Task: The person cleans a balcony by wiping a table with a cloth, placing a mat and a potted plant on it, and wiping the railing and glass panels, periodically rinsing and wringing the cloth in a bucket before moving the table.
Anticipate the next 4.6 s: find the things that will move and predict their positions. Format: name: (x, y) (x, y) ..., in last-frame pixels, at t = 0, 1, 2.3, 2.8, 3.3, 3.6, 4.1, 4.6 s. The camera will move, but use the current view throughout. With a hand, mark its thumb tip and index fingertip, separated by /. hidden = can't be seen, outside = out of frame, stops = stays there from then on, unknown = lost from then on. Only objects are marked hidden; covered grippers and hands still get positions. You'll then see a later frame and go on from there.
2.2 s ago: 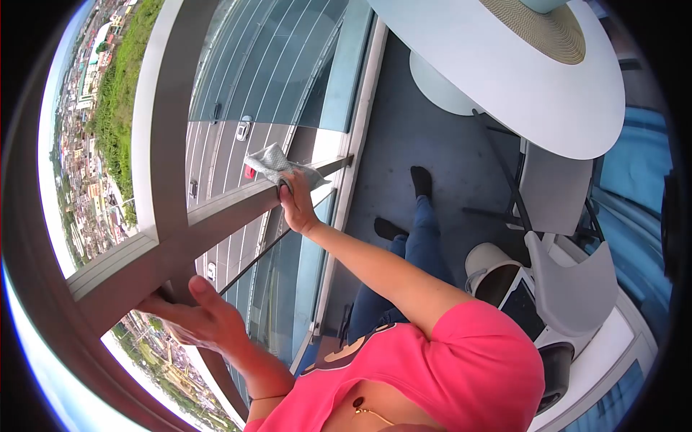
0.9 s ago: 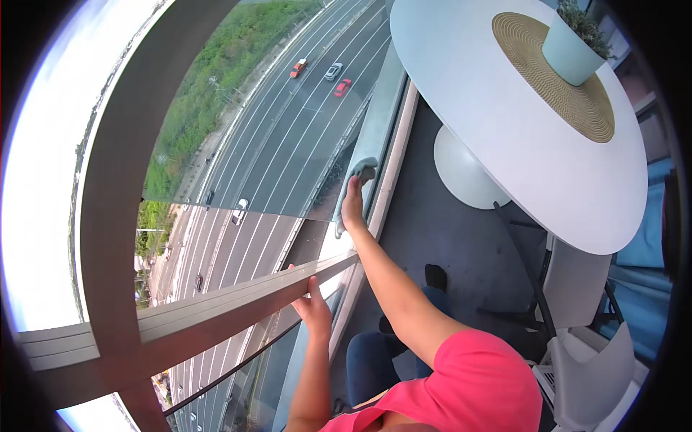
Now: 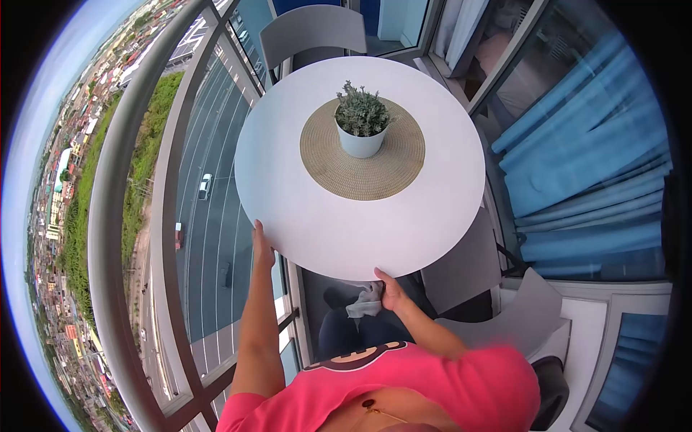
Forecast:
gray cleaning cloth: (365, 300) hidden hidden hidden (423, 229) (238, 245) (168, 210) (171, 148)
round white table: (360, 167) (361, 161) (391, 127) (388, 128) (392, 127) (387, 118) stops
left hand: (260, 224)/(261, 226) (259, 225)/(268, 228) (304, 162)/(311, 164) (306, 162)/(314, 165) (294, 209)/(282, 207) (239, 308)/(230, 300) (203, 368)/(197, 361) (164, 218)/(157, 207)
right hand: (372, 274)/(367, 269) (429, 245)/(418, 244) (465, 186)/(455, 187) (465, 182)/(455, 188) (433, 198)/(420, 208) (248, 252)/(244, 247) (161, 210)/(156, 204) (164, 154)/(160, 149)

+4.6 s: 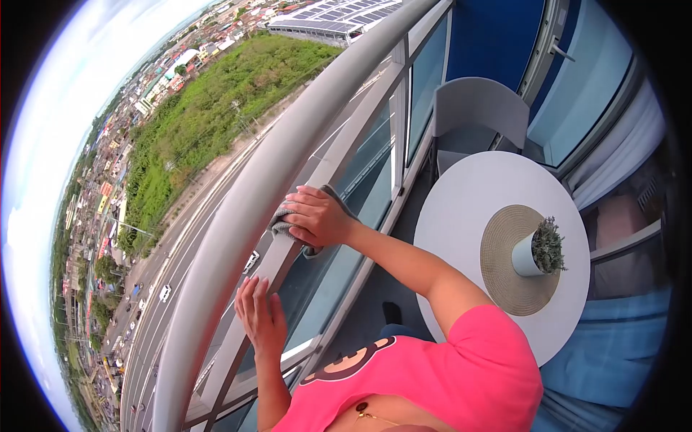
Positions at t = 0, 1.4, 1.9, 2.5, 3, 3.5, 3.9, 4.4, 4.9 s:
gray cleaning cloth: (305, 221) (339, 108) (347, 81) (217, 293) (318, 129) (181, 371) (283, 165) (327, 121) (402, 35)
left hand: (269, 299)/(266, 285) (280, 290)/(266, 273) (282, 293)/(265, 275) (285, 296)/(266, 277) (270, 381)/(268, 375) (241, 363)/(239, 357) (237, 360)/(234, 354) (275, 289)/(258, 272) (277, 287)/(263, 269)
right hand: (294, 223)/(292, 213) (345, 87)/(335, 97) (329, 64)/(328, 62) (170, 349)/(177, 326) (273, 113)/(274, 105) (178, 401)/(163, 384) (247, 171)/(251, 159) (291, 126)/(289, 109) (392, 18)/(395, 13)

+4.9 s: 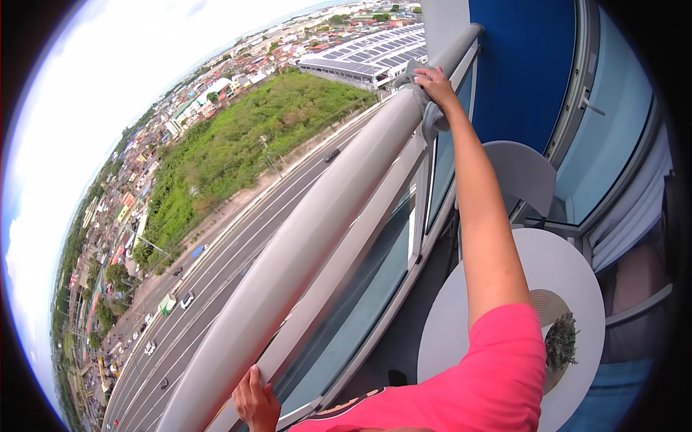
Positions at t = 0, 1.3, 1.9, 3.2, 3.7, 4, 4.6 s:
gray cleaning cloth: (425, 99) (244, 378) outside outside (295, 367) (245, 426) (267, 391)
left hand: (267, 385)/(254, 368) outside outside outside outside outside (244, 431)/(232, 416)
right hand: (414, 78)/(418, 71) (238, 344)/(206, 349) outside (234, 421)/(221, 413) (270, 371)/(278, 353) outside/(230, 428) (258, 397)/(257, 379)

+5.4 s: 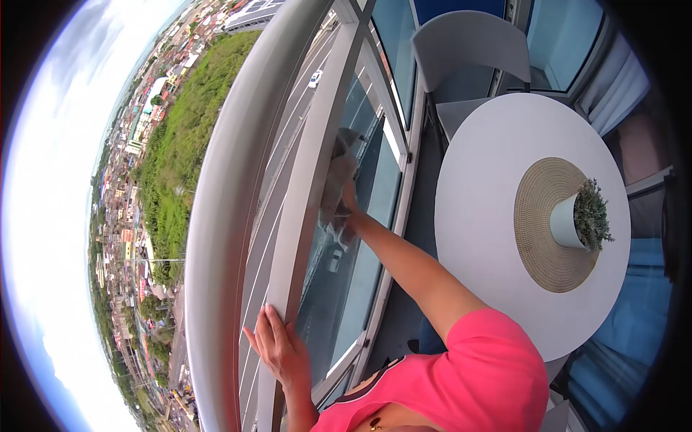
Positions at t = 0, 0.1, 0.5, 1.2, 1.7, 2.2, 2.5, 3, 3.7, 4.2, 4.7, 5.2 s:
gray cleaning cloth: (339, 178) (352, 139) (357, 232) (317, 308) (325, 331) (332, 328) (327, 335) (355, 324) (353, 276) (363, 136) (392, 205) (390, 185)
left hand: (284, 327)/(268, 307) (284, 327)/(269, 306) (284, 328)/(269, 308) (285, 329)/(269, 311) (328, 385)/(318, 384) (336, 391)/(318, 398) (322, 389)/(307, 367) (314, 398)/(310, 369) (317, 375)/(306, 366) stops
right hand: (320, 183)/(329, 163) (334, 139)/(343, 125) (323, 230)/(331, 211) (302, 311)/(301, 291) (310, 329)/(313, 306) (324, 340)/(317, 331) (327, 342)/(320, 344) (346, 325)/(336, 330) (344, 275)/(340, 260) (356, 132)/(354, 111) (376, 183)/(381, 169) (371, 171)/(373, 157)

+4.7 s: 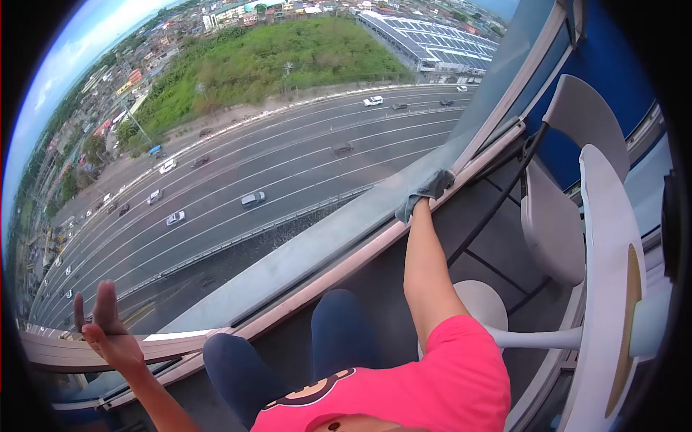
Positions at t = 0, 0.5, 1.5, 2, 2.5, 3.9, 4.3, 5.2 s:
gray cleaning cloth: (424, 193) (446, 165) (405, 207) (326, 260) (228, 341) (279, 294) (338, 260) (410, 215)
left hand: (83, 331)/(80, 292) (81, 328)/(80, 290) (79, 323)/(75, 286) (79, 323)/(77, 289) (80, 325)/(78, 295) (70, 329)/(81, 293) (73, 332)/(81, 290) (74, 344)/(76, 311)
right hand: (438, 141)/(451, 138) (448, 119)/(456, 116) (388, 173)/(400, 167) (296, 229)/(302, 212) (196, 331)/(192, 318) (260, 291)/(274, 271) (334, 246)/(344, 239) (408, 199)/(412, 195)

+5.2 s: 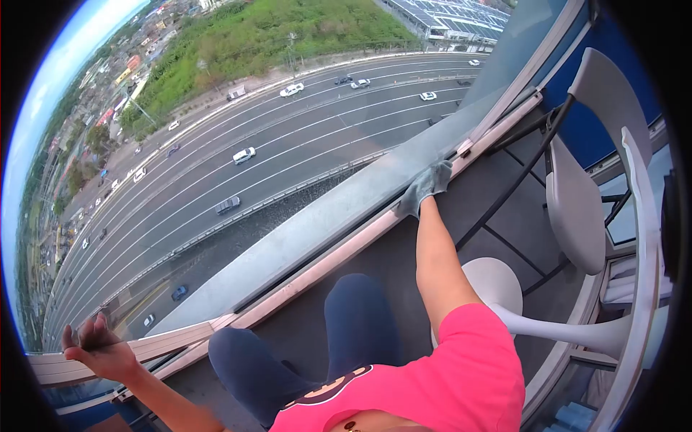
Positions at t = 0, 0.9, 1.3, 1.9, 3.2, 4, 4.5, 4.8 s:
gray cleaning cloth: (426, 186) (351, 246) (265, 310) (210, 336) (178, 323) hidden (105, 342) hidden
left hand: (70, 358)/(68, 323) (68, 347)/(69, 306) (65, 349)/(69, 305) (63, 355)/(70, 319) (66, 346)/(74, 312) (57, 373)/(47, 310) (56, 377)/(48, 322) (53, 362)/(47, 311)
right hand: (424, 169)/(428, 164) (336, 247)/(348, 232) (257, 309)/(261, 291) (205, 338)/(191, 327) (178, 333)/(158, 338) unknown

